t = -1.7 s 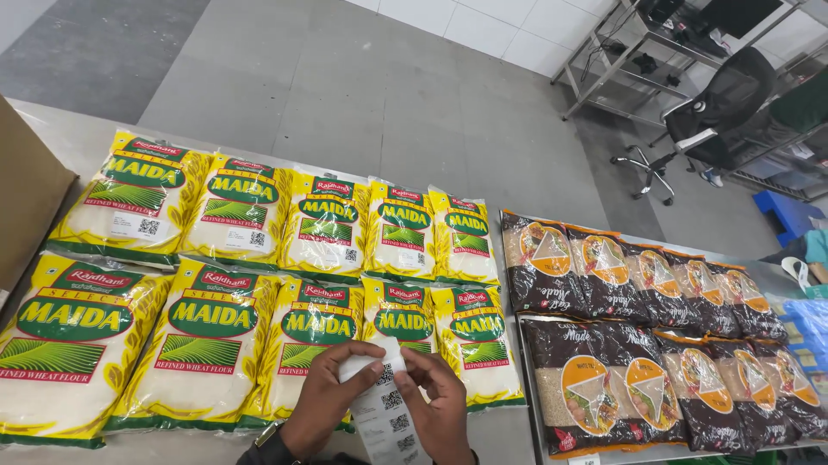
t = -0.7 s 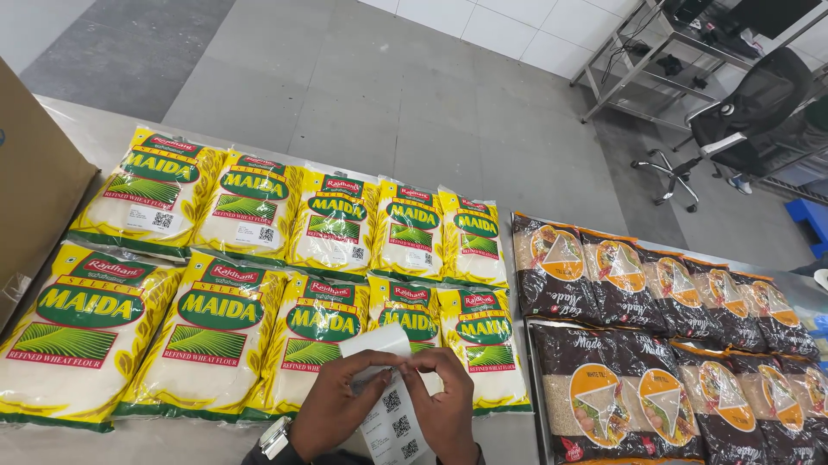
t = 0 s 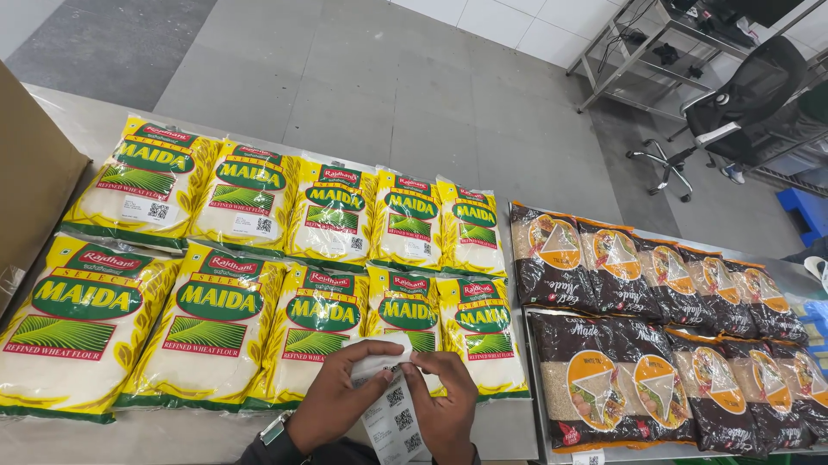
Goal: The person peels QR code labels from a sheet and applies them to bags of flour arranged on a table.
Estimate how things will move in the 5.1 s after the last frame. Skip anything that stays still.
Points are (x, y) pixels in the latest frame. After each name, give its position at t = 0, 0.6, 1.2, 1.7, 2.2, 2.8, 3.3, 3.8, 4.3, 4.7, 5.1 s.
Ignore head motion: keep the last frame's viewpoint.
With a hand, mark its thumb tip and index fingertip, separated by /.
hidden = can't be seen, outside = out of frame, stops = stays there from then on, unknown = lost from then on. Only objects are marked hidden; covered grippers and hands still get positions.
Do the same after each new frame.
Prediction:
white strip of QR labels: (389, 400) (390, 403) (391, 406) (390, 407) (393, 408) (401, 386) (399, 375) (371, 402) (375, 421) (395, 417) (395, 417)
white QR code label: (380, 376) (382, 378) (383, 381) (382, 380) (386, 372) (412, 374) (441, 354) (479, 329) (484, 312) (489, 300) (499, 271)
left hand: (392, 377)/(403, 355) (394, 378)/(405, 357) (392, 381)/(407, 365) (393, 381)/(405, 360) (393, 380)/(403, 347) (397, 398)/(398, 327) (397, 396)/(392, 319) (365, 412)/(361, 355) (404, 425)/(385, 399) (475, 305)/(464, 294) (489, 263)/(483, 264)
right hand: (406, 369)/(415, 356) (408, 370)/(417, 365) (410, 373)/(421, 371) (409, 372)/(421, 371) (409, 371)/(418, 371) (422, 372)/(427, 367) (440, 360)/(453, 348) (472, 333)/(488, 313) (485, 313)/(498, 295) (495, 300)/(507, 281) (513, 273)/(512, 264)

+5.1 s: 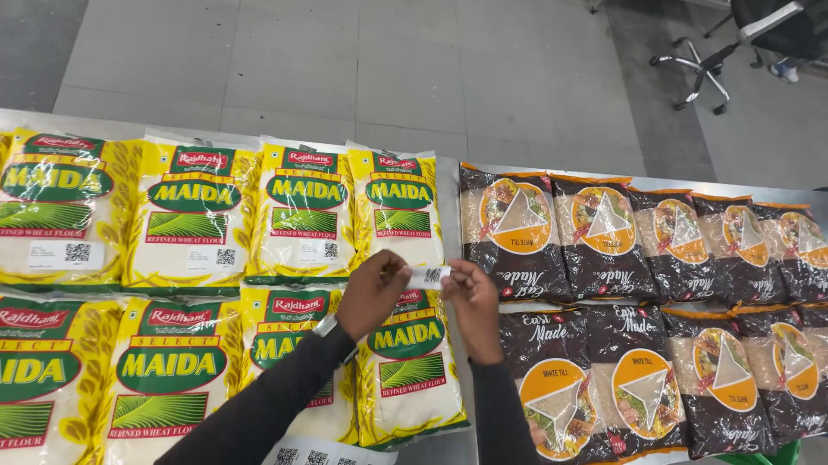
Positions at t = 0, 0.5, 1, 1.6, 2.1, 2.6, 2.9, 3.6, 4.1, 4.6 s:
white QR code label: (426, 276) (428, 249) stops
left hand: (407, 269)/(402, 270) (419, 246)/(412, 244) (419, 246)/(409, 245) (418, 241)/(408, 245) (419, 240)/(409, 245) stops
right hand: (444, 277)/(447, 263) (451, 248)/(453, 242) (451, 252)/(469, 245) (447, 247)/(468, 245) stops

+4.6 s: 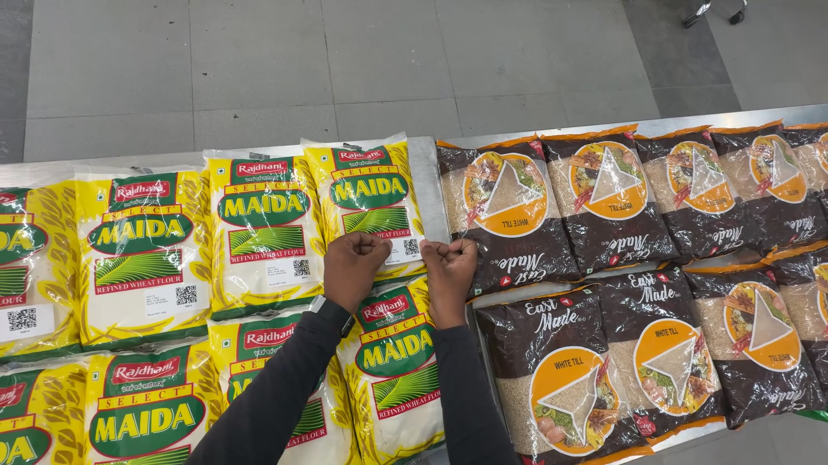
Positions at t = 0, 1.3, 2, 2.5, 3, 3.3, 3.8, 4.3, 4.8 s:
left hand: (389, 244)/(384, 247) (399, 297)/(396, 248) (388, 296)/(382, 248) (383, 308)/(361, 253) (355, 443)/(348, 365) (318, 459)/(319, 444) stops
right hand: (426, 243)/(450, 246) (401, 283)/(408, 245) (386, 283)/(403, 240) (375, 285)/(399, 236) (367, 298)/(381, 255) (385, 284)/(412, 252) (375, 295)/(405, 270) (373, 296)/(407, 270) (369, 303)/(404, 268)

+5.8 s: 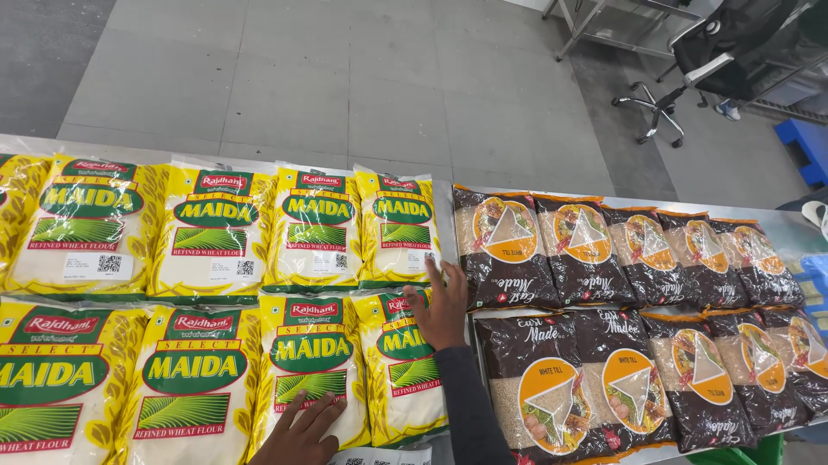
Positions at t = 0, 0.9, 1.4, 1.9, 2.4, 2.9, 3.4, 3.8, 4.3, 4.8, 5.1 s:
white strip of QR labels: (373, 457) (237, 437) (158, 426) outside outside outside outside outside outside outside outside
white QR code label: hidden hidden hidden hidden hidden outside outside outside outside (30, 438) (100, 414)
left hand: (331, 451)/(319, 450) outside (161, 455)/(161, 434) (7, 454)/(27, 420) outside outside outside outside outside outside/(8, 366) outside/(10, 315)
right hand: (406, 289)/(428, 268) (413, 292)/(430, 286) (348, 374)/(285, 361) (107, 400)/(164, 352) (84, 376)/(152, 328) (82, 441)/(114, 396) outside outside outside (14, 447)/(16, 443) (93, 419)/(93, 416)

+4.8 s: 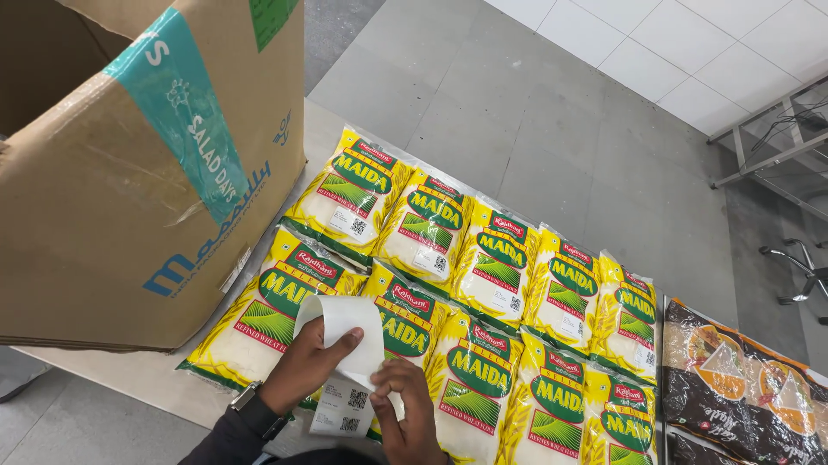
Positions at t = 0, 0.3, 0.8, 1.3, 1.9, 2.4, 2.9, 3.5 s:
white strip of QR labels: (349, 362) (375, 333) (409, 285) (395, 266) (342, 301) stops
white QR code label: (387, 394) (424, 395) (421, 352) (416, 319) (367, 284) (310, 347) (293, 371) (283, 373)
left hand: (358, 331)/(366, 327) (376, 297)/(384, 293) (400, 274)/(377, 260) (380, 300)/(381, 281) (326, 281)/(338, 282) (295, 345)/(294, 345) (275, 369)/(277, 371) (266, 365)/(265, 366)
right hand: (374, 395)/(380, 394) (415, 396)/(421, 395) (435, 356)/(449, 354) (426, 315)/(436, 314) (375, 285)/(385, 280) (331, 347)/(335, 329) (316, 375)/(320, 371) (305, 379)/(323, 363)

